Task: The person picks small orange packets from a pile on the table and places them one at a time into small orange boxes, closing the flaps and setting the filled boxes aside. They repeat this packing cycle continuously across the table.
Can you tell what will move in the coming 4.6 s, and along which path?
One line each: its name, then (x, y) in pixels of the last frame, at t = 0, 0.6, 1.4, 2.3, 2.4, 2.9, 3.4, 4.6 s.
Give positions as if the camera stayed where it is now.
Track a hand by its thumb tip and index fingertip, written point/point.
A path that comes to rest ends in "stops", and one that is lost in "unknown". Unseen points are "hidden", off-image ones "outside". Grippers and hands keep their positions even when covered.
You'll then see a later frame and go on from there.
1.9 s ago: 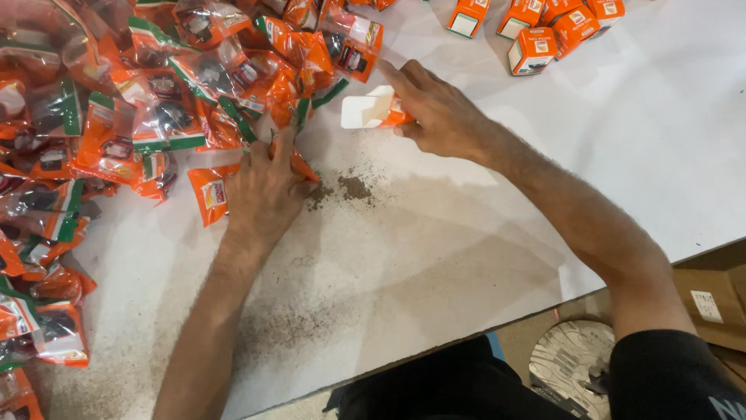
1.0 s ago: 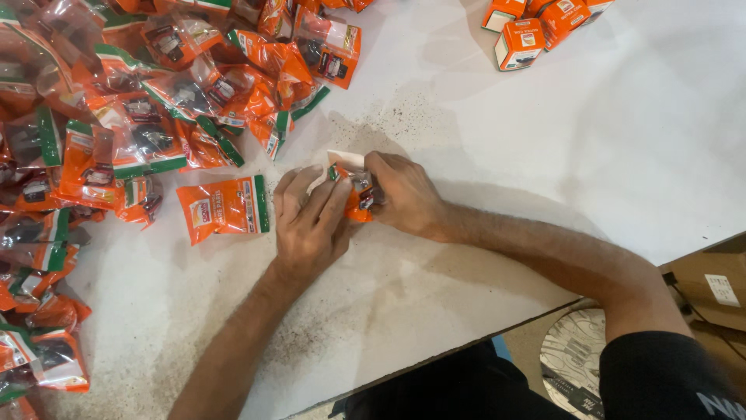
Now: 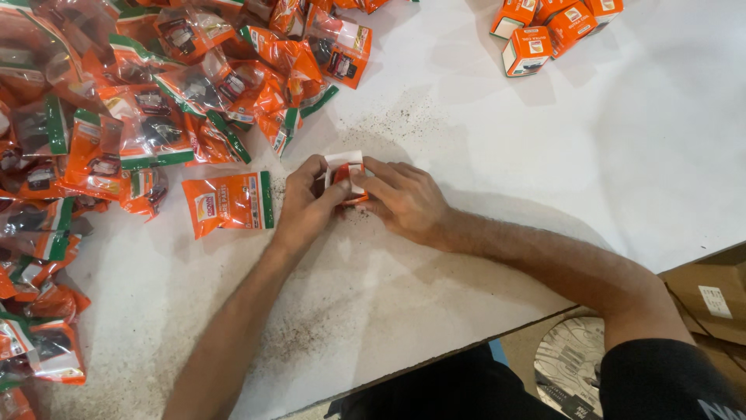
small orange box: (347, 181) (358, 185) (387, 126) hidden hidden hidden hidden hidden
small orange box: hidden hidden hidden hidden outside (354, 163) (365, 171) (344, 168)
orange and green packet: (228, 203) (228, 203) (228, 203) (228, 203) (228, 203) (250, 178) (345, 203) (348, 168)
left hand: (338, 181)/(343, 180) (360, 203)/(358, 180) (333, 195)/(332, 174) unknown
right hand: (366, 208)/(357, 175) (367, 200)/(375, 168) (392, 147)/(389, 122) (380, 161)/(373, 116) (376, 169)/(371, 122) (368, 189)/(360, 133) (368, 193)/(354, 148) (374, 192)/(351, 160)

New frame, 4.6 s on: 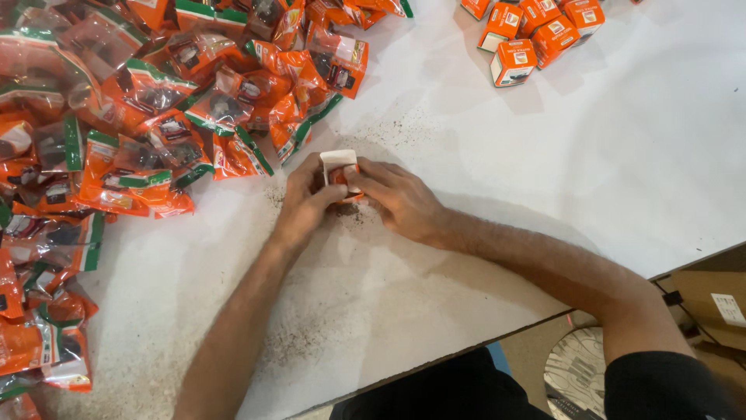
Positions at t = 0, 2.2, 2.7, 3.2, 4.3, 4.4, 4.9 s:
small orange box: hidden outside (129, 103) (365, 161) (349, 180) stops
orange and green packet: (289, 126) (289, 126) (289, 126) (289, 126) (345, 175) (342, 173) (341, 179)
left hand: (337, 183)/(342, 171) outside unknown
right hand: (373, 203)/(349, 172) (398, 203)/(388, 160) (386, 206)/(374, 163) (369, 194)/(372, 150) (356, 208)/(344, 159) (355, 206)/(345, 159) (357, 205)/(350, 162)

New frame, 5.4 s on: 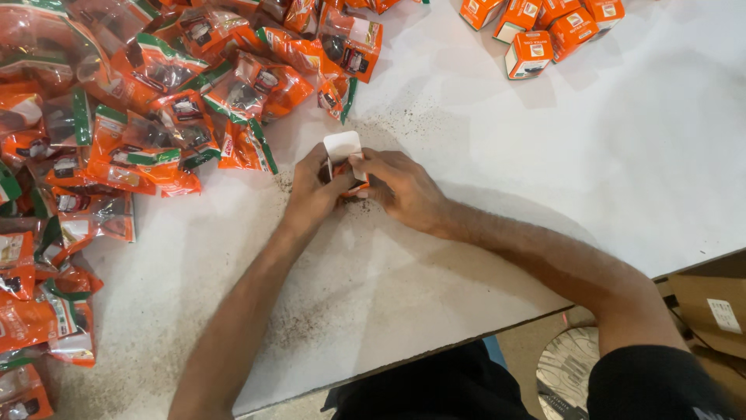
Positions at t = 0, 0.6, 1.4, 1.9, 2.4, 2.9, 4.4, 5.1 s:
small orange box: (349, 173) (357, 180) (446, 62) (502, 33) stops
orange and green packet: hidden hidden hidden (174, 176) (174, 176) (174, 176) (174, 176) (209, 129)
left hand: (346, 169)/(352, 151) (361, 197)/(355, 170) (341, 184)/(334, 162) (309, 126)/(217, 88) (322, 114)/(250, 74) (324, 140)/(279, 100) (322, 144)/(291, 104) (192, 97)/(108, 94)
right hand: (364, 193)/(355, 163) (366, 192)/(370, 161) (435, 96)/(439, 49) (380, 146)/(376, 95) (386, 137)/(386, 85) (386, 137)/(385, 90) (389, 137)/(386, 109) (385, 137)/(383, 112)

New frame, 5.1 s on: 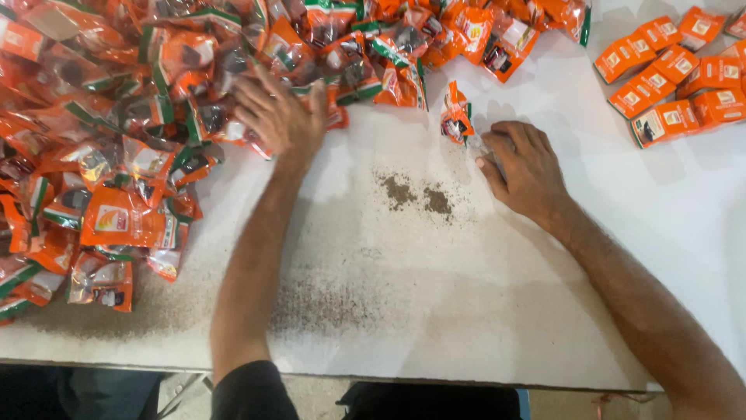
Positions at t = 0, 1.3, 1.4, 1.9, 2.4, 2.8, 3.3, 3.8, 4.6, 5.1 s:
small orange box: hidden hidden outside outside outside (465, 173) (463, 175) (450, 180) (441, 171) (442, 176)
orange and green packet: (457, 114) (457, 114) (457, 114) (457, 114) (457, 114) (457, 114) (414, 108) (465, 178) (449, 172) (448, 175)
small orange box: hidden hidden hidden hidden (283, 11) (311, 31) stops
orange and green packet: (326, 113) (307, 108) stops
left hand: (318, 83)/(254, 64) (64, 46)/(44, 15) (63, 45)/(44, 9) outside outside (450, 111)/(434, 107) (420, 120)/(391, 78) (446, 213)/(455, 178) (453, 167)/(448, 152) (441, 174)/(441, 167)
right hand: (481, 163)/(486, 139) (513, 195)/(532, 144) (511, 193)/(531, 143) (500, 187)/(514, 139) (476, 179)/(507, 120) (459, 204)/(478, 158) (456, 202)/(472, 161) (442, 206)/(459, 170) (446, 203)/(467, 155) (453, 200)/(457, 172)

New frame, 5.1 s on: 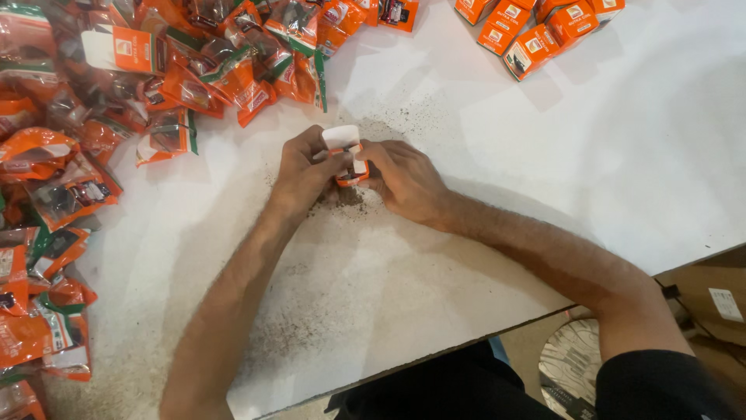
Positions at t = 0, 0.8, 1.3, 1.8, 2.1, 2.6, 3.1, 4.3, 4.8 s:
small orange box: (349, 161) (356, 167) (468, 24) stops
small orange box: (129, 50) (129, 50) (132, 48) (353, 151) (347, 157) (359, 163) (348, 163) stops
orange and green packet: (167, 136) (167, 136) (167, 136) (167, 136) (218, 165) (346, 165) (348, 165) hidden hidden
left hand: (346, 160)/(345, 152) (355, 194)/(349, 183) (161, 60)/(96, 26) (220, 145)/(219, 95) (225, 188)/(220, 154) (348, 182)/(343, 153) (343, 159)/(344, 148) (330, 157)/(329, 160) (348, 181)/(342, 166)
right hand: (366, 182)/(359, 155) (367, 185)/(358, 161) (372, 145)/(393, 86) (362, 178)/(365, 122) (358, 182)/(352, 139) (364, 185)/(353, 147) (361, 190)/(353, 141) (361, 189)/(347, 161) (359, 186)/(357, 148)

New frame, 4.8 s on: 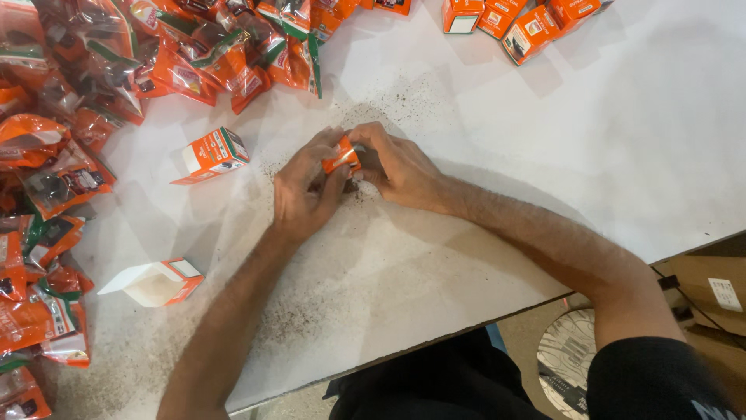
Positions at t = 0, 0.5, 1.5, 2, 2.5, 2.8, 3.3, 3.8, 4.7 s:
small orange box: (342, 155) (341, 145) (440, 28) stops
small orange box: (214, 154) (214, 154) (323, 159) (364, 121) (352, 136) (355, 139) (342, 135) (343, 139) (351, 145)
orange and green packet: (300, 65) (300, 65) (300, 65) (299, 63) (306, 133) (342, 139) (339, 134) (340, 142) hidden
left hand: (345, 170)/(338, 154) (330, 174)/(320, 160) (336, 182)/(321, 150) (310, 103)/(322, 55) (316, 154)/(300, 134) (341, 156)/(342, 127) (347, 133)/(337, 118) (325, 139)/(338, 130) (350, 155)/(346, 144)
right hand: (356, 174)/(354, 136) (374, 160)/(358, 146) outside (365, 147)/(364, 101) (355, 167)/(355, 120) (354, 172)/(354, 124) (356, 167)/(354, 113) (358, 166)/(343, 129) (360, 165)/(362, 128)

